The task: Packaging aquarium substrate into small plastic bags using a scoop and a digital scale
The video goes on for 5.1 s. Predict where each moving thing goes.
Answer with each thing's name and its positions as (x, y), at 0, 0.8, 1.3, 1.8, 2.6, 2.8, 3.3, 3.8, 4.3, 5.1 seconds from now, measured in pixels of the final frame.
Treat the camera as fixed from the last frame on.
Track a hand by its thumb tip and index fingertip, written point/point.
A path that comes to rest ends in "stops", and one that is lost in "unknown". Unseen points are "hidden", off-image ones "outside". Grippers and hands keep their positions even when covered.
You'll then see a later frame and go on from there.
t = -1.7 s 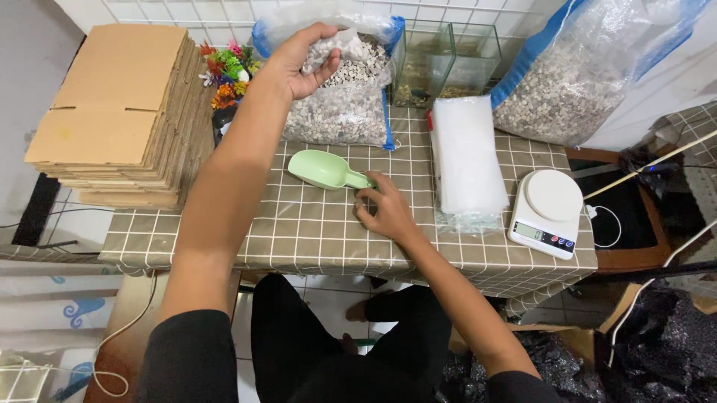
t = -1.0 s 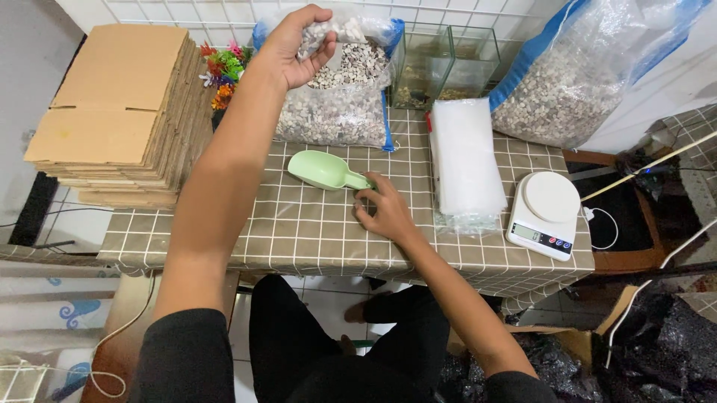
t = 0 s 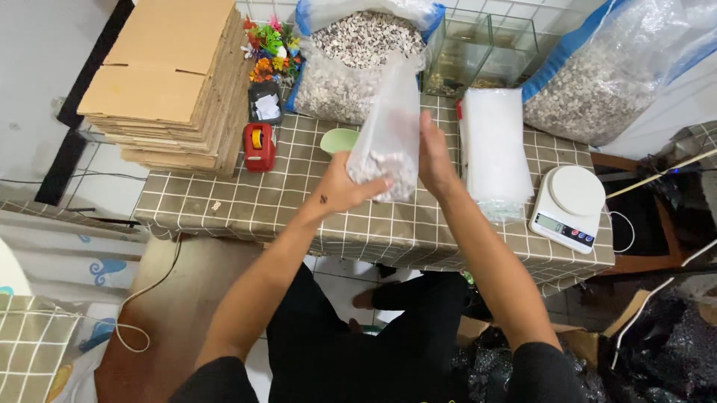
small clear plastic bag of gravel: (387, 137) (480, 179) (511, 190) (692, 185) (642, 169) (646, 168) (649, 169) (653, 167) (642, 150) (397, 167)
left hand: (398, 185)/(390, 179) (440, 192)/(443, 189) (468, 188)/(464, 188) (371, 186)/(367, 189) (376, 193)/(364, 194) (375, 191)/(362, 193) (373, 191)/(364, 188) (371, 192)/(363, 191) (383, 200)/(380, 187) (392, 219)/(395, 199)
right hand: (420, 111)/(390, 119) (480, 157)/(495, 161) (530, 180)/(531, 176) outside (687, 151)/(667, 158) (682, 159)/(686, 147) (667, 169)/(670, 157) (692, 163)/outside (639, 157)/(630, 163) (413, 130)/(414, 124)

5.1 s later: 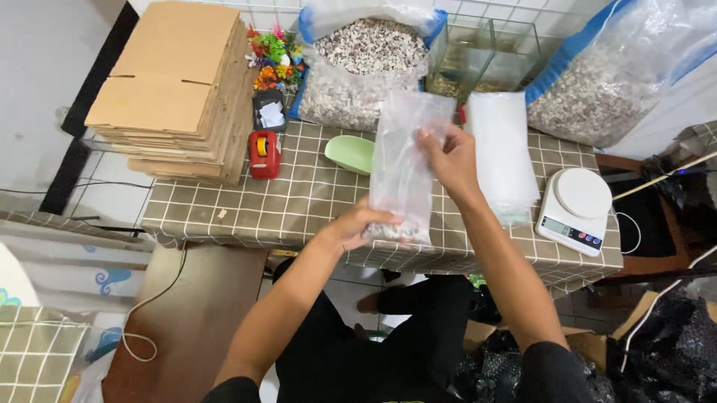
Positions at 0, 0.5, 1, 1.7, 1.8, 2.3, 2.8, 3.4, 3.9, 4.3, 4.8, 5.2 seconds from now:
small clear plastic bag of gravel: (406, 168) (379, 59) (392, 53) (381, 32) (379, 31) stops
left hand: (402, 220)/(404, 201) (383, 71)/(385, 72) (390, 58)/(387, 61) (375, 19)/(379, 24) (373, 14)/(375, 20) (379, 19)/(376, 22) (371, 6)/(370, 15) (377, 15)/(378, 22) (369, 10)/(372, 19) (370, 11)/(376, 17) (363, 10)/(373, 18) outside/(366, 11)
right hand: (421, 131)/(422, 126) (445, 164)/(442, 155) (434, 165)/(438, 156) stops

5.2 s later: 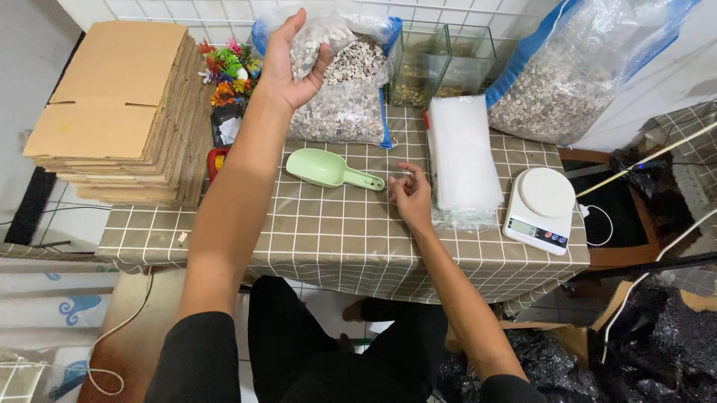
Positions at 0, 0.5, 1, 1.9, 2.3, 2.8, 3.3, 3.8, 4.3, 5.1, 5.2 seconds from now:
small clear plastic bag of gravel: (320, 43) (311, 52) (332, 120) (520, 188) (576, 226) (611, 203) (644, 170) (632, 161) (612, 160) (601, 164) (602, 164)
left hand: (304, 14)/(308, 26) (302, 26)/(310, 39) (344, 167)/(339, 149) (312, 107)/(323, 106) (319, 83)/(338, 69) (268, 134)/(270, 135) (278, 177)/(279, 172) stops
right hand: (392, 178)/(396, 167) (392, 178)/(395, 167) (391, 163)/(391, 163) (538, 160)/(528, 168) (594, 196)/(593, 204) (667, 170)/(671, 181) (697, 141)/(685, 152) (698, 125)/(681, 136) (643, 134)/(638, 140) (609, 163)/(628, 145) (608, 165)/(627, 148)

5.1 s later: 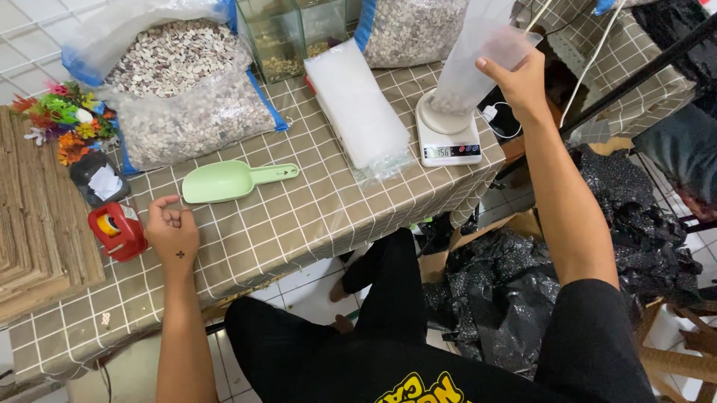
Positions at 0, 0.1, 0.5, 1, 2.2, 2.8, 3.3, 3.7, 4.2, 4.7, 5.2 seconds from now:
small clear plastic bag of gravel: (473, 62) (473, 61) (475, 62) (477, 62) (477, 63) (454, 58) (269, 147) (187, 107) (158, 72) (143, 53) (137, 41)
left hand: (183, 208)/(178, 200) (183, 208)/(178, 200) (183, 207)/(177, 199) (182, 209)/(177, 199) (181, 208)/(176, 198) (162, 203)/(151, 197) (301, 219)/(300, 200) (203, 134)/(221, 138) (168, 81)/(182, 88) (129, 43)/(158, 48) (119, 33)/(147, 39)
right hand: (478, 59)/(488, 34) (478, 60)/(488, 37) (476, 70)/(485, 51) (469, 78)/(470, 66) (462, 92)/(470, 72) (441, 77)/(444, 88) (267, 157)/(276, 159) (308, 142)/(299, 149) (304, 149)/(301, 150) stops

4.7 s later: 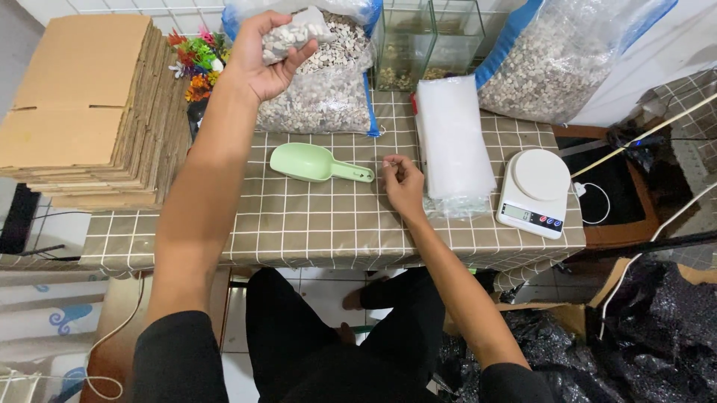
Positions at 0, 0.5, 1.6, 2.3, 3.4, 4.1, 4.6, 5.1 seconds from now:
small clear plastic bag of gravel: (295, 34) (295, 22) (296, 26) (300, 31) (317, 122) (382, 233) (493, 168) (586, 162)
left hand: (289, 23)/(307, 32) (286, 13)/(302, 23) (291, 11)/(306, 23) (294, 18)/(310, 28) (329, 183)/(332, 172) (355, 283)/(367, 210) (290, 190)/(286, 180) (268, 198)/(266, 190)
right hand: (386, 162)/(383, 161) (385, 163)/(383, 160) (384, 164)/(382, 160) (384, 166)/(381, 160) (388, 145)/(379, 143) (411, 189)/(409, 186) (546, 130)/(534, 128) (628, 127)/(610, 136)

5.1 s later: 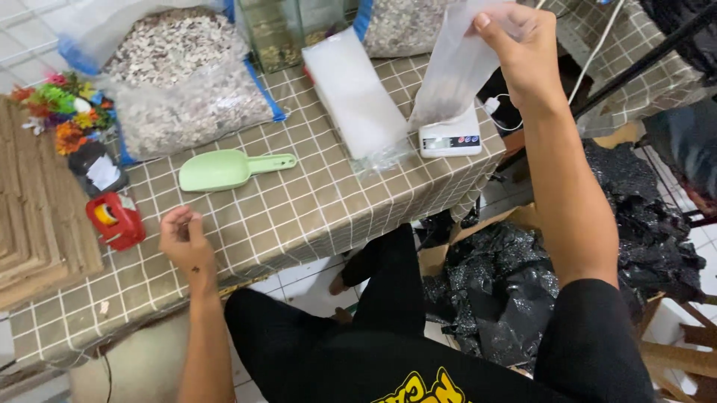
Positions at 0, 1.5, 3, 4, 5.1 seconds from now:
small clear plastic bag of gravel: (459, 65) (473, 53) (470, 51) (465, 51) (477, 50)
left hand: (194, 216)/(187, 209) (195, 220)/(188, 212) (194, 221)/(187, 214) (195, 220)/(190, 213) (270, 203)/(263, 172)
right hand: (477, 18)/(469, 33) (494, 39)/(489, 42) (504, 16)/(501, 16) (485, 40)/(487, 39) (505, 12)/(505, 22)

